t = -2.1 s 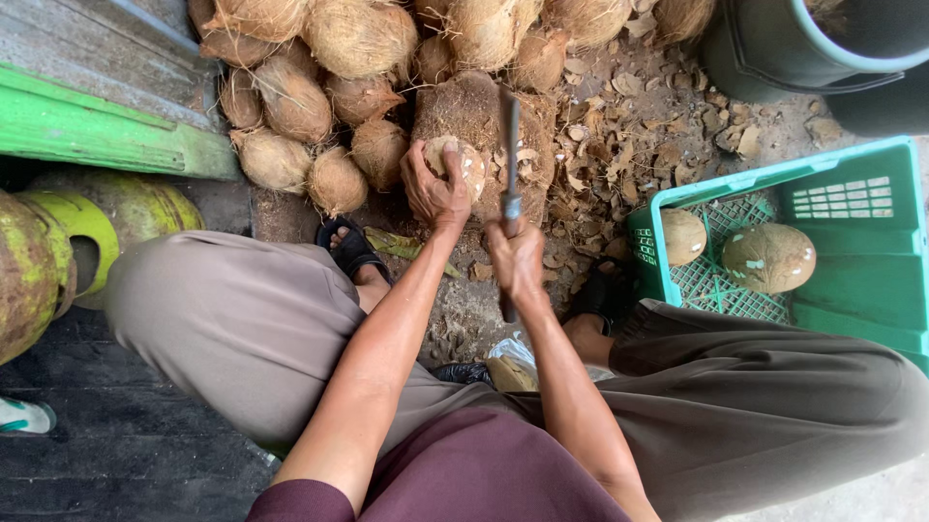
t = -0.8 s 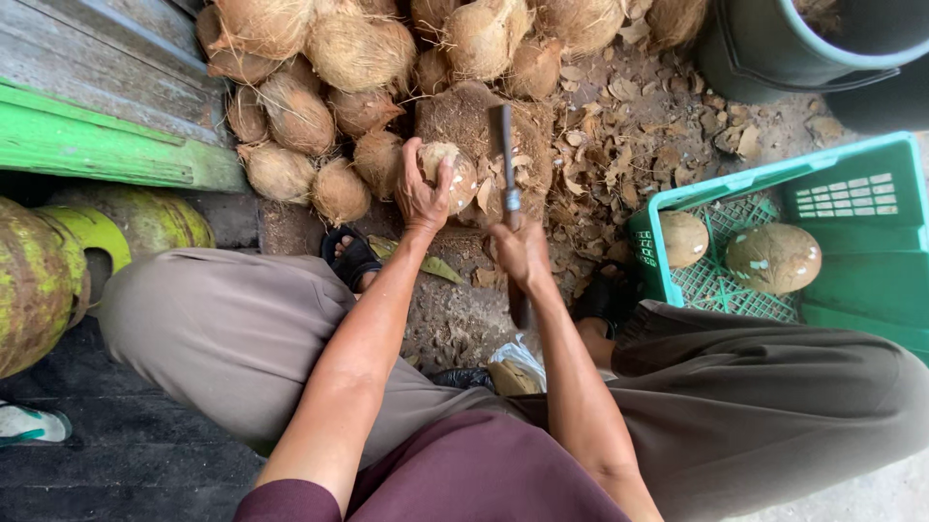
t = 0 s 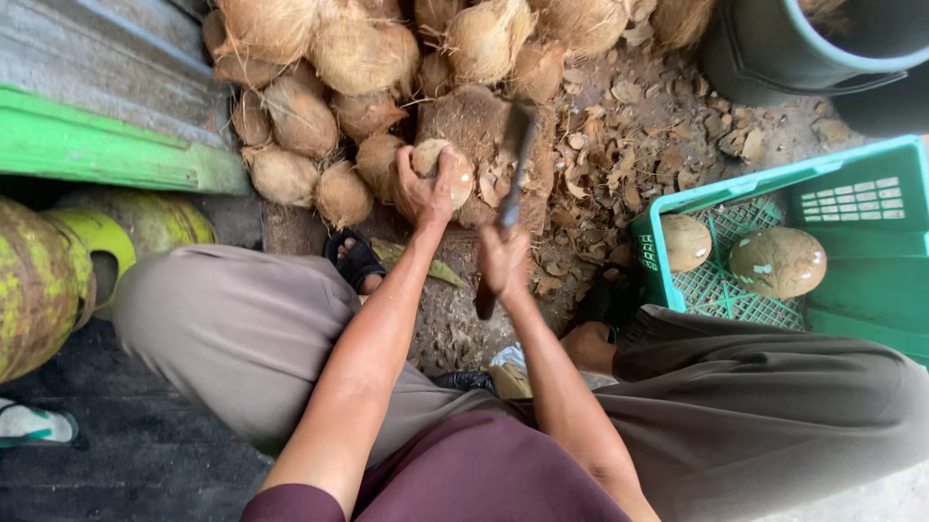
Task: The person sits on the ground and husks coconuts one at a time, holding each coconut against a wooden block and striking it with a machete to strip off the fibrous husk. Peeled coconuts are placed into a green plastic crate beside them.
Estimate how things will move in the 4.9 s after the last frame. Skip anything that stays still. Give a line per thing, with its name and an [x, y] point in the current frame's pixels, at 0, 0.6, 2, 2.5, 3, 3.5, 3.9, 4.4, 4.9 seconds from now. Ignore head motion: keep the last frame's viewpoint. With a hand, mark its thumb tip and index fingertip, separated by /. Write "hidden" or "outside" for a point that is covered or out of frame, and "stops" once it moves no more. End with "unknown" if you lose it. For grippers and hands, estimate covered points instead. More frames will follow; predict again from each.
machete with wooden handle: [509, 203] [557, 196] [518, 181] [499, 188] [525, 189] [502, 204] [504, 202] [527, 182] [508, 204]
left hand: [451, 145]/[419, 145] [464, 148]/[437, 132] [429, 129]/[438, 142] [435, 125]/[438, 141] [435, 129]/[441, 140] [432, 129]/[437, 143] [430, 130]/[440, 148] [431, 133]/[440, 144] [474, 142]/[441, 114]
right hand: [484, 214]/[492, 245] [528, 203]/[535, 228] [489, 210]/[498, 234] [486, 219]/[496, 238] [500, 210]/[507, 232] [486, 221]/[488, 239] [487, 212]/[494, 232] [487, 206]/[493, 228] [484, 218]/[498, 233]

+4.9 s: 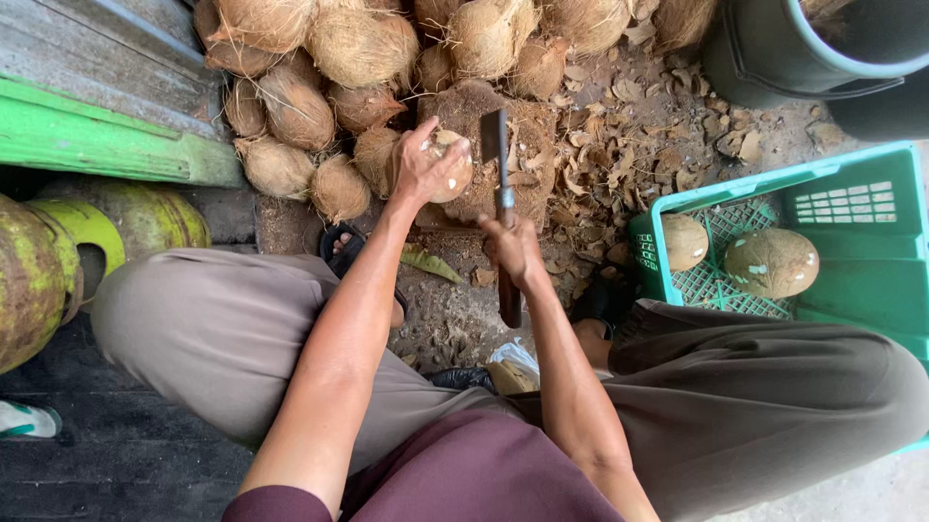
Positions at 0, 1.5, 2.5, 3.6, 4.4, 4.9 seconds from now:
machete with wooden handle: [505, 203] [495, 216] [490, 217] [517, 195] [504, 211] [494, 209]
left hand: [472, 140]/[438, 110] [446, 137]/[436, 138] [463, 142]/[401, 113] [445, 118]/[438, 138] [447, 120]/[441, 131] [446, 125]/[435, 134]
right hand: [481, 216]/[495, 231] [481, 234]/[487, 249] [467, 227]/[474, 240] [495, 215]/[504, 228] [490, 222]/[496, 237] [481, 222]/[487, 240]

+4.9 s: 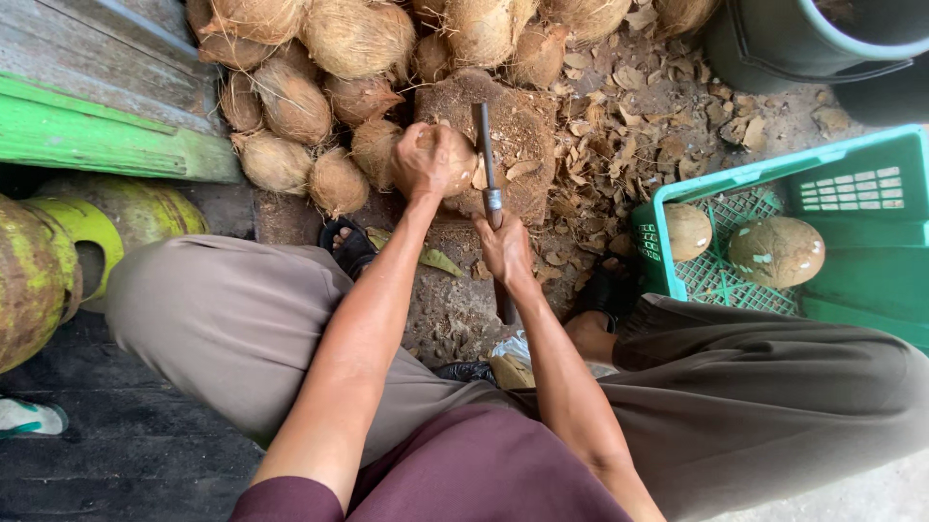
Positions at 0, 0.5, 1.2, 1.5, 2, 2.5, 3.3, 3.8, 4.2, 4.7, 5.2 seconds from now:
machete with wooden handle: [493, 200] [494, 201] [490, 196] [484, 197] [515, 205] [496, 199] [510, 198] [509, 191] [510, 191] [508, 192] [516, 194]
left hand: [444, 115]/[433, 125] [444, 114]/[432, 127] [440, 110]/[431, 124] [439, 112]/[432, 124] [471, 144]/[427, 123] [451, 119]/[441, 120] [454, 119]/[446, 122] [443, 114]/[441, 133] [450, 119]/[443, 136] [454, 116]/[446, 137] [459, 112]/[447, 129]
right hand: [481, 214]/[487, 232] [477, 212]/[486, 229] [476, 214]/[478, 227] [478, 213]/[475, 225] [493, 218]/[500, 233] [483, 215]/[497, 234] [490, 215]/[507, 232] [486, 210]/[499, 229] [491, 212]/[493, 224] [490, 211]/[497, 229] [491, 211]/[506, 222]

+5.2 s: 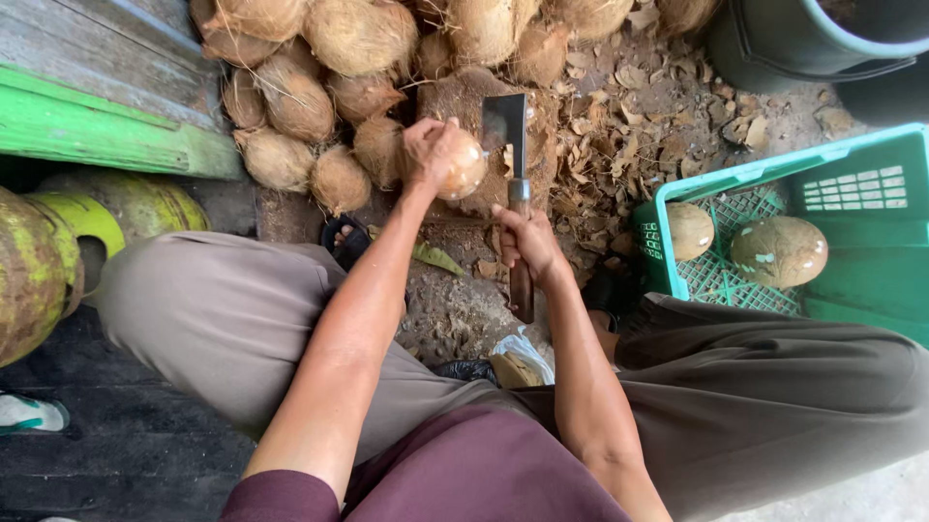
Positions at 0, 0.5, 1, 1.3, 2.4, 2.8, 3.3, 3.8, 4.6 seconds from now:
machete with wooden handle: [518, 193] [535, 181] [513, 194] [527, 196] [508, 195] [508, 194] [507, 201] [526, 193] [509, 205]
left hand: [462, 112]/[450, 129] [464, 126]/[452, 126] [450, 113]/[449, 130] [457, 112]/[456, 127] [446, 121]/[438, 135] [448, 120]/[441, 129] [489, 178]/[457, 123] [470, 114]/[461, 120] [470, 111]/[449, 113]
right hand: [493, 210]/[508, 222] [508, 201]/[520, 223] [496, 213]/[499, 227] [505, 211]/[514, 228] [484, 213]/[494, 233] [491, 219]/[496, 230] [487, 216]/[495, 230] [504, 205]/[518, 229] [491, 221]/[500, 240]

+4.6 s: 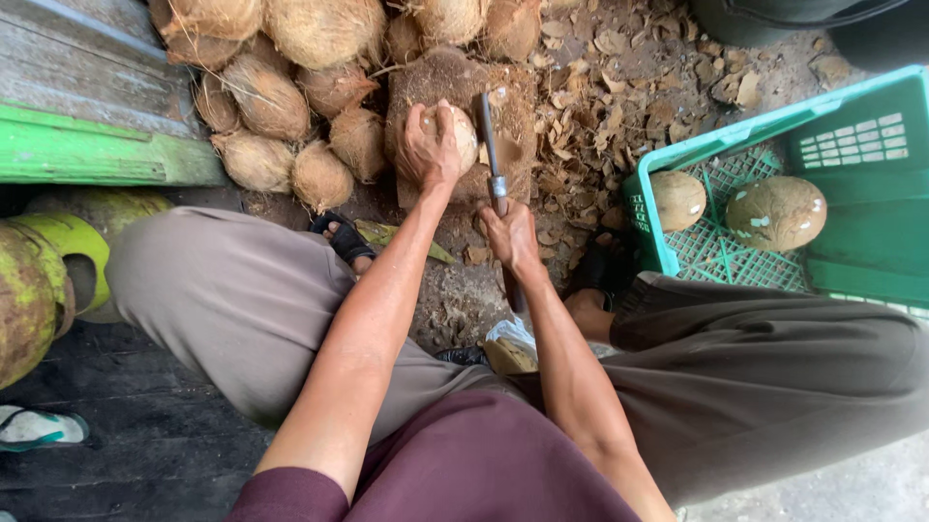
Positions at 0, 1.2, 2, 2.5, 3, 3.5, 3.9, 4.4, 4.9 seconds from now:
machete with wooden handle: [498, 187] [492, 185] [475, 182] [483, 179] [496, 184] [497, 188] [504, 173] [483, 189] [480, 190]
small smooth peeled coconut: [441, 141] [423, 148] [423, 149] [425, 146] [437, 144] [436, 144] [415, 155] [429, 143] [705, 216]
left hand: [448, 94]/[428, 98] [414, 90]/[408, 109] [406, 104]/[410, 121] [438, 100]/[402, 84] [446, 108]/[437, 112] [446, 112]/[437, 108] [405, 122]/[404, 110] [458, 132]/[399, 105] [702, 241]/[736, 197]
right hand: [481, 205]/[492, 223] [483, 204]/[478, 209] [471, 198]/[475, 209] [467, 198]/[478, 215] [477, 205]/[486, 221] [484, 206]/[483, 216] [484, 196]/[496, 212] [461, 200]/[473, 217] [455, 201]/[472, 215]

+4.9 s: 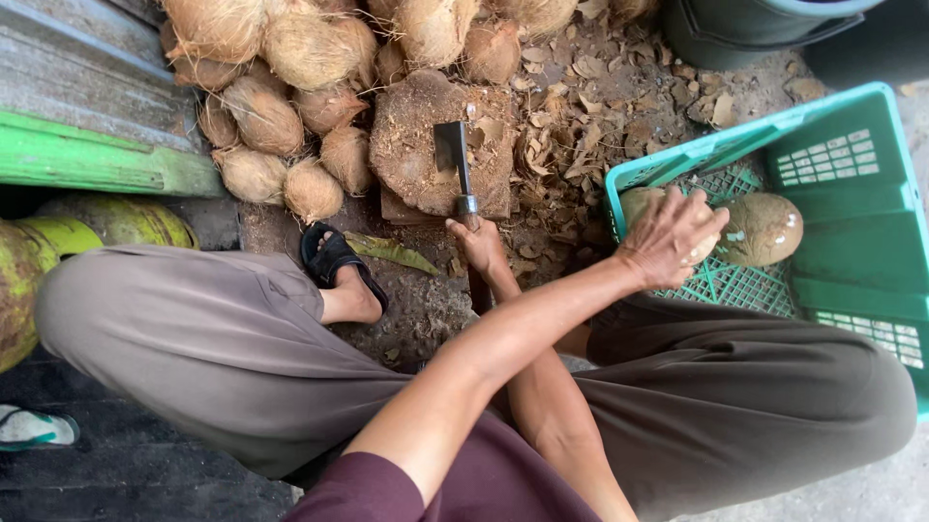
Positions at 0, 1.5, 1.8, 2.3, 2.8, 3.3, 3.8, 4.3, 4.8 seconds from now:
machete with wooden handle: [466, 206] [490, 234] [468, 203] [585, 153] [452, 180] [568, 158] [581, 143] [594, 141] [510, 189]
small smooth peeled coconut: [685, 232] [666, 282] stops
pale fibrous husked coconut: [216, 23] [242, 63] [262, 47] [419, 102] [354, 119] [446, 138] [454, 139] [455, 141] [459, 154]
left hand: [686, 258]/[716, 214] [270, 58]/[191, 38] [298, 59]/[205, 26] [442, 131]/[384, 67] [381, 123]/[314, 112] [471, 156]/[422, 87] [430, 97]/[422, 97] [434, 104]/[427, 103] [447, 118]/[444, 116]
right hand: [442, 216]/[458, 230] [472, 251]/[480, 268] [451, 221]/[462, 235] [547, 164]/[555, 172] [443, 194]/[452, 204] [540, 172]/[545, 180] [526, 176]/[528, 187] [520, 177]/[523, 187] [493, 192]/[501, 211]

